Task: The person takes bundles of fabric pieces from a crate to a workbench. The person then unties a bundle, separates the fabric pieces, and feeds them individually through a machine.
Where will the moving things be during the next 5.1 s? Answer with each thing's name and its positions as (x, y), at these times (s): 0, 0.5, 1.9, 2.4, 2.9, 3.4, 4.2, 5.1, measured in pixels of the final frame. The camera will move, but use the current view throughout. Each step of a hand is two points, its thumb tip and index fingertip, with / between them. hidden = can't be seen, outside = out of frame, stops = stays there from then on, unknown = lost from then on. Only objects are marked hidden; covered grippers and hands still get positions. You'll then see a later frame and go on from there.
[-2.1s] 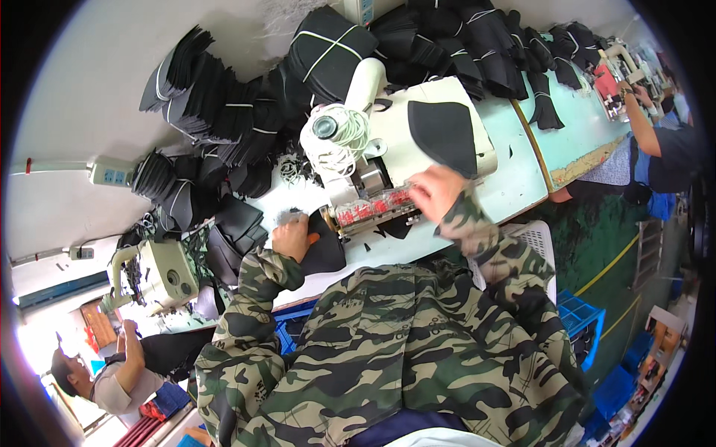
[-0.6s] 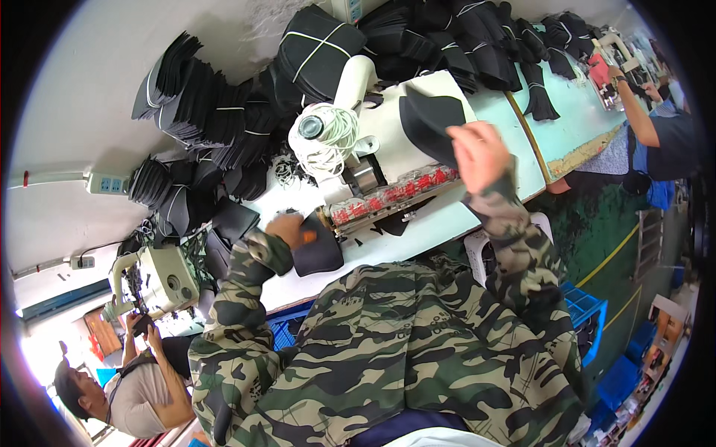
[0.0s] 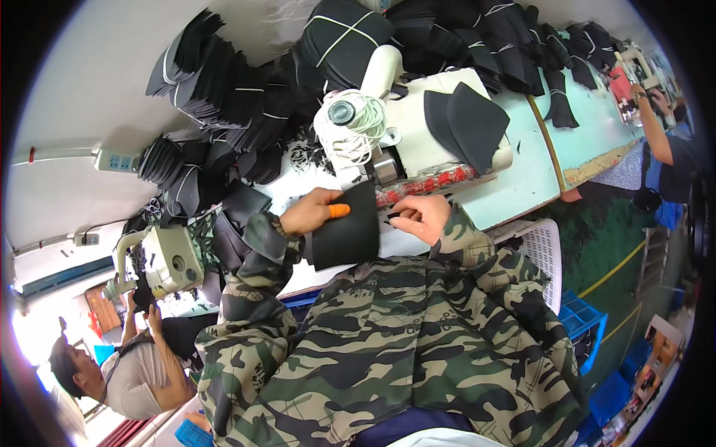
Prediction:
black fabric piece: (347, 227) (339, 223) (482, 125) (482, 125) (482, 125) hidden hidden hidden
black fabric piece: hidden hidden (352, 238) (374, 211) (426, 179) (468, 128) (468, 128) hidden
black fabric piece: hidden hidden hidden (332, 243) (332, 243) (324, 258) (338, 226) (474, 124)
left hand: (348, 210)/(351, 212) (345, 196)/(348, 200) (358, 212)/(363, 212) (371, 182)/(371, 191) (321, 158)/(321, 169) (324, 243)/(319, 246) (347, 195)/(348, 204) (321, 216)/(310, 208)
right hand: (395, 223)/(398, 212) (406, 189)/(409, 178) (378, 219)/(383, 222) (401, 180)/(402, 158) (458, 178)/(457, 171) (385, 237)/(388, 225) (386, 198)/(390, 194) (504, 142)/(506, 133)

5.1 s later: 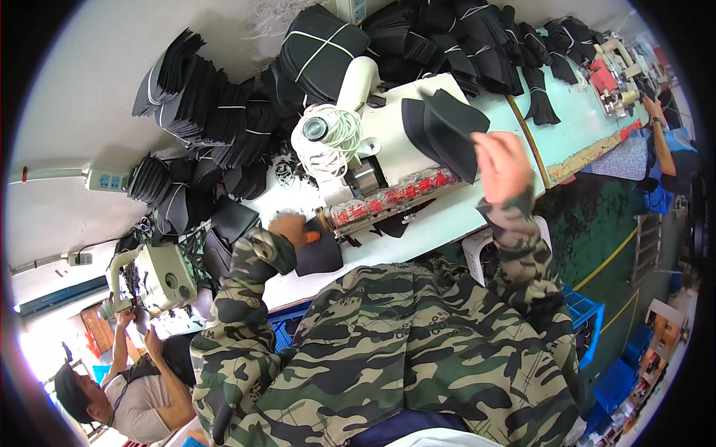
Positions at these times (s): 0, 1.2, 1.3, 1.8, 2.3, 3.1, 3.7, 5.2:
black fabric piece: (319, 249) (365, 216) (372, 217) (459, 129) (462, 133) (462, 133) (462, 133) hidden
black fabric piece: hidden (321, 253) (321, 253) (319, 247) (337, 239) (330, 232) (400, 210) (459, 134)
black fabric piece: hidden hidden hidden hidden hidden hidden (317, 248) (367, 216)
left hand: (310, 226)/(299, 218) (352, 190)/(355, 201) (348, 190)/(348, 204) (310, 230)/(301, 224) (338, 222)/(339, 223) (336, 204)/(339, 209) (331, 181)/(336, 194) (349, 188)/(350, 200)
right hand: (487, 146)/(488, 136) (382, 190)/(387, 175) (392, 201)/(396, 190) (463, 164)/(462, 155) (369, 226)/(374, 225) (389, 194)/(395, 183) (423, 210)/(424, 200) (383, 195)/(389, 180)

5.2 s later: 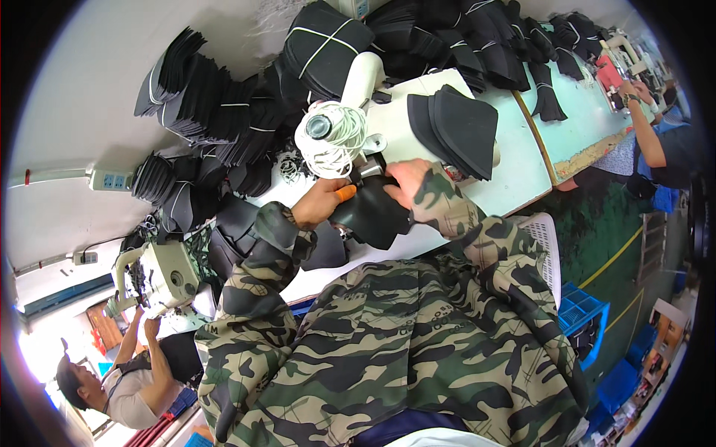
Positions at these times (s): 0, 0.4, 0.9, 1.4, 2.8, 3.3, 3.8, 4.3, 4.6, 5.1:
black fabric piece: (373, 212) (456, 135) (472, 130) (472, 130) hidden hidden hidden hidden hidden hidden
black fabric piece: (327, 249) (327, 249) (337, 263) (330, 230) (473, 130) (473, 130) (473, 130) hidden hidden hidden
black fabric piece: hidden hidden hidden hidden (341, 257) (330, 230) (384, 210) (467, 129) stops
black fabric piece: hidden hidden hidden hidden hidden hidden (326, 244) (326, 241) (324, 270) (331, 231)
left hand: (355, 185)/(356, 197) (313, 189)/(309, 189) (338, 240)/(339, 241) (333, 204)/(337, 209) (343, 233)/(339, 236) (342, 199)/(345, 205) (352, 182)/(353, 195) (324, 231)/(313, 217) (329, 250)/(335, 249) (336, 205)/(338, 212)
right hand: (389, 192)/(395, 177) (481, 157)/(476, 147) (383, 238)/(388, 230) (388, 194)/(392, 191) (377, 241)/(381, 238) (384, 194)/(386, 186) (407, 206)/(413, 198) (455, 171)/(457, 161) (374, 238)/(376, 229) (383, 194)/(388, 193)

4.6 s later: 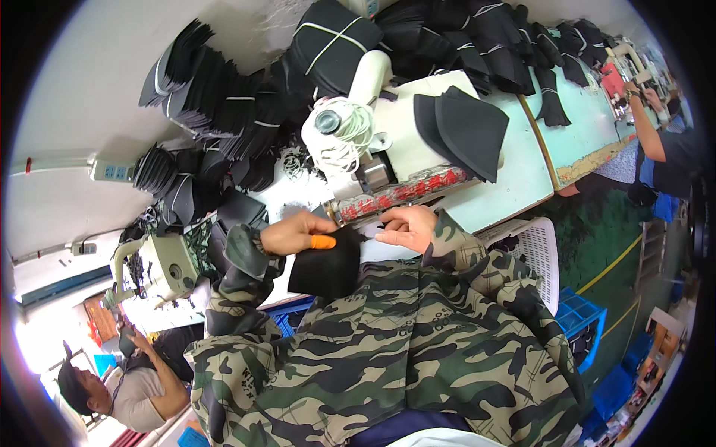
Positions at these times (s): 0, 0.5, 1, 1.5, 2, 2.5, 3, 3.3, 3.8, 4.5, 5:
black fabric piece: (328, 264) (338, 225) (385, 210) (486, 128) (489, 131) (489, 131) (489, 131) hidden hidden hidden hidden
black fabric piece: hidden hidden (331, 241) (330, 237) (344, 240) (354, 220) (408, 206) (500, 116) (494, 125) stops
black fabric piece: hidden hidden hidden hidden hidden hidden (328, 237) (330, 236) (349, 242) (378, 209) (454, 155)
left hand: (334, 244)/(341, 243) (345, 198)/(346, 206) (364, 181)/(367, 193) (323, 220)/(317, 208) (349, 215)/(351, 219) (363, 187)/(363, 196) (361, 179)/(358, 191) (323, 225)/(313, 214) (352, 220)/(351, 225) (371, 182)/(373, 191) (320, 171)/(309, 172)
right hand: (381, 235)/(384, 226) (395, 191)/(399, 190) (412, 195)/(417, 187) (489, 158)/(490, 147) (372, 221)/(379, 229) (399, 179)/(401, 164) (428, 216)/(431, 210) (511, 143)/(513, 132) (375, 229)/(385, 234) (397, 180)/(402, 164) (494, 169)/(493, 157)

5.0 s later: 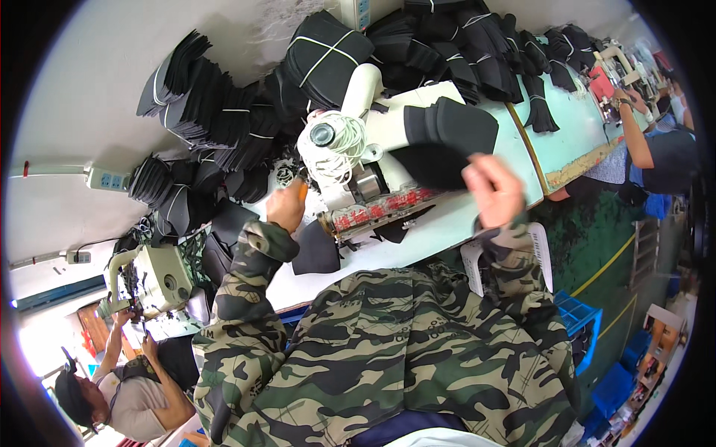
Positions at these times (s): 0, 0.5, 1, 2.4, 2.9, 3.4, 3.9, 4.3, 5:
black fabric piece: (432, 165) (467, 141) (467, 141) hidden hidden hidden hidden hidden hidden
black fabric piece: (317, 249) (314, 262) (325, 239) (469, 140) (469, 140) (469, 140) (469, 140) hidden hidden
black fabric piece: hidden hidden hidden (322, 249) (340, 250) (336, 234) (382, 218) (474, 125) (468, 140)
left hand: (307, 188)/(296, 190) (320, 255)/(315, 254) (331, 211)/(333, 218) (315, 239)/(305, 227) (343, 224)/(348, 227) (342, 208)/(344, 216) (346, 193)/(349, 204) (314, 235)/(304, 226) (334, 225)/(331, 229)
right hand: (471, 176)/(470, 165) (382, 236)/(384, 225) (379, 210)/(380, 209) (403, 220)/(405, 207) (362, 234)/(362, 238) (385, 199)/(389, 192) (407, 217)/(413, 210) (495, 154)/(494, 146) (355, 232)/(363, 238)

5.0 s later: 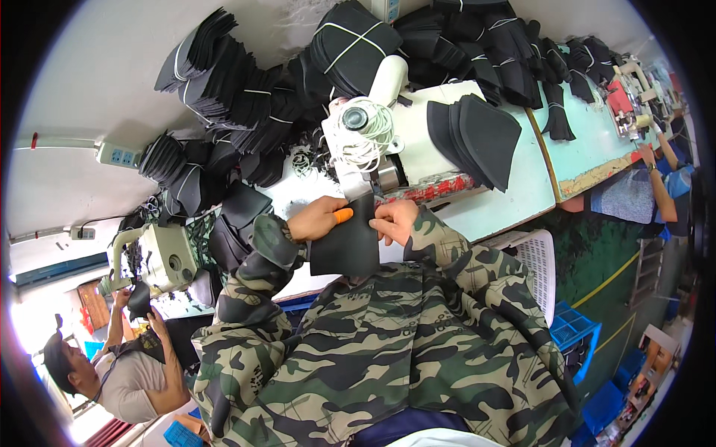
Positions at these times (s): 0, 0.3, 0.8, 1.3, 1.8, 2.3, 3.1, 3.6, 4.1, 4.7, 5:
black fabric piece: (346, 238) (344, 226) (390, 213) (506, 125) (498, 142) (498, 142) (498, 142) hidden hidden hidden hidden
black fabric piece: hidden hidden (335, 243) (334, 236) (326, 244) (346, 231) (401, 211) (499, 132) (497, 141) stops
black fabric piece: hidden hidden hidden hidden hidden hidden (336, 241) (338, 238) (337, 266) (349, 226) (389, 212)
left hand: (351, 213)/(347, 217) (350, 201)/(350, 207) (371, 186)/(374, 196) (332, 219)/(318, 206) (320, 221)/(317, 213) (353, 204)/(352, 208) (370, 182)/(372, 194) (339, 230)/(325, 211) (346, 248)/(346, 242) (359, 198)/(362, 205) (376, 182)/(379, 192)
right hand: (372, 223)/(379, 229) (401, 197)/(404, 195) (412, 195)/(419, 189) (527, 154)/(526, 143) (404, 235)/(404, 222) (389, 206)/(393, 206) (425, 207)/(428, 198) (490, 171)/(490, 162) (380, 245)/(384, 234) (401, 195)/(404, 188) (408, 190)/(412, 175)

